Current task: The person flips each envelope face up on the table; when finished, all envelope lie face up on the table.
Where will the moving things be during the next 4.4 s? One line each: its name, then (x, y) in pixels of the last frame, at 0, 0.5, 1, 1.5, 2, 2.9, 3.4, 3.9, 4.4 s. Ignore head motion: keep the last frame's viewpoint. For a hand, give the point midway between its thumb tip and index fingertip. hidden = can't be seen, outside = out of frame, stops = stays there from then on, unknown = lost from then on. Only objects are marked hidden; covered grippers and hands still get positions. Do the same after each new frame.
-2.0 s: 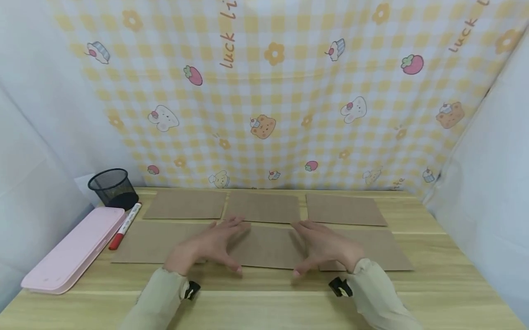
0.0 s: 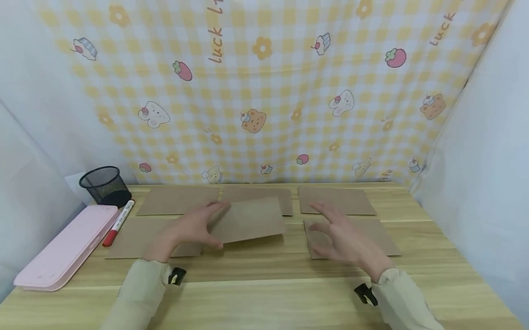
brown paper envelope: (241, 222) (257, 232) (258, 232) (271, 209) (276, 208) (260, 240) stops
left hand: (223, 225) (234, 237) (234, 232) (204, 216) (237, 215) (225, 239) (229, 241) (222, 236) (283, 233)
right hand: (309, 240) (296, 257) (300, 242) (309, 214) (309, 221) (287, 241) (284, 245) (304, 226) (370, 228)

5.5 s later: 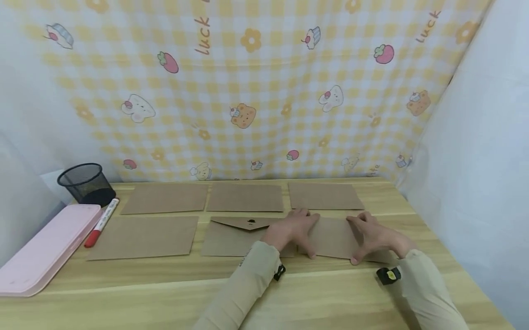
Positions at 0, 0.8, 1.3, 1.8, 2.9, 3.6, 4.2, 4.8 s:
brown paper envelope: (337, 237) (319, 212) (300, 201) (304, 196) (304, 201) (333, 228) (335, 233) (335, 233)
left hand: (316, 236) (289, 210) (263, 203) (262, 190) (271, 193) (308, 226) (301, 239) (296, 229)
right hand: (347, 241) (349, 224) (326, 231) (342, 210) (338, 206) (358, 228) (360, 235) (369, 242)

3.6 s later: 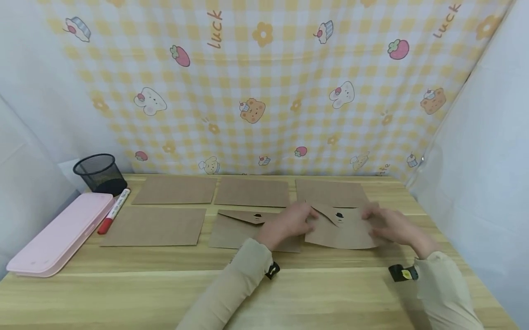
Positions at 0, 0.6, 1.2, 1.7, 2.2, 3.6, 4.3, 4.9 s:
brown paper envelope: (332, 193) (332, 193) (332, 193) (332, 193) (329, 188) (307, 212) (276, 187) (284, 194)
left hand: (314, 223) (307, 235) (302, 225) (296, 191) (308, 190) (282, 212) (248, 188) (251, 196)
right hand: (365, 227) (367, 234) (376, 242) (361, 200) (345, 195) (329, 220) (327, 234) (321, 219)

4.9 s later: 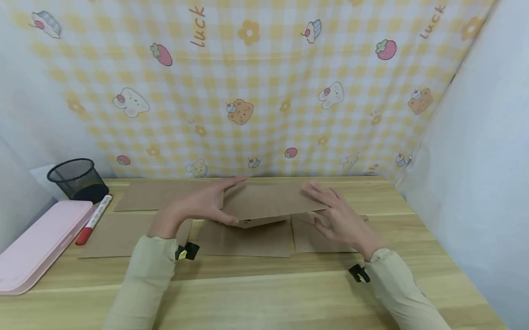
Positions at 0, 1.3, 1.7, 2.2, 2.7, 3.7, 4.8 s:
brown paper envelope: (273, 200) (288, 195) (290, 196) (304, 187) (330, 188) (325, 196) (323, 196)
left hand: (240, 201) (229, 195) (252, 197) (264, 187) (293, 187) (286, 193) (221, 195)
right hand: (312, 222) (320, 202) (321, 200) (338, 190) (358, 189) (357, 191) (263, 195)

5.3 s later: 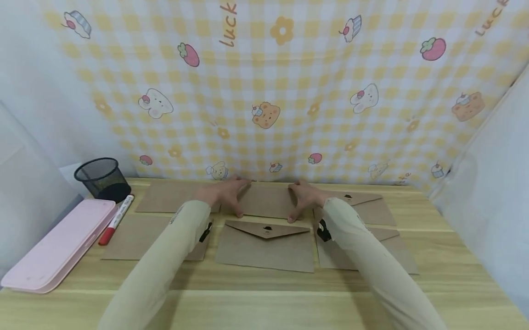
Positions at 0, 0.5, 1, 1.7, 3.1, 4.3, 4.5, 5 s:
brown paper envelope: (268, 200) (275, 194) (276, 197) (267, 194) (274, 188) (274, 194) (270, 199) (268, 203)
left hand: (244, 199) (250, 191) (250, 198) (240, 193) (231, 197) (237, 198) (234, 202) (229, 204)
right hand: (285, 202) (298, 196) (301, 201) (306, 221) (318, 198) (297, 201) (297, 200) (303, 206)

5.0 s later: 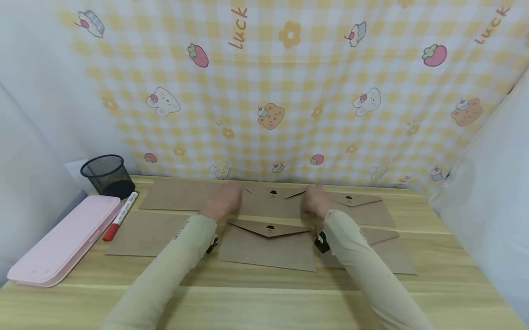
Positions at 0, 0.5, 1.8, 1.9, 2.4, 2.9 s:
brown paper envelope: (159, 235) (159, 235) (164, 241) (161, 241) (177, 226) (202, 228)
left hand: (233, 202) (230, 207) (142, 239) (139, 240) (155, 229) (191, 227)
right hand: (306, 206) (302, 206) (193, 249) (193, 252) (225, 249) (246, 236)

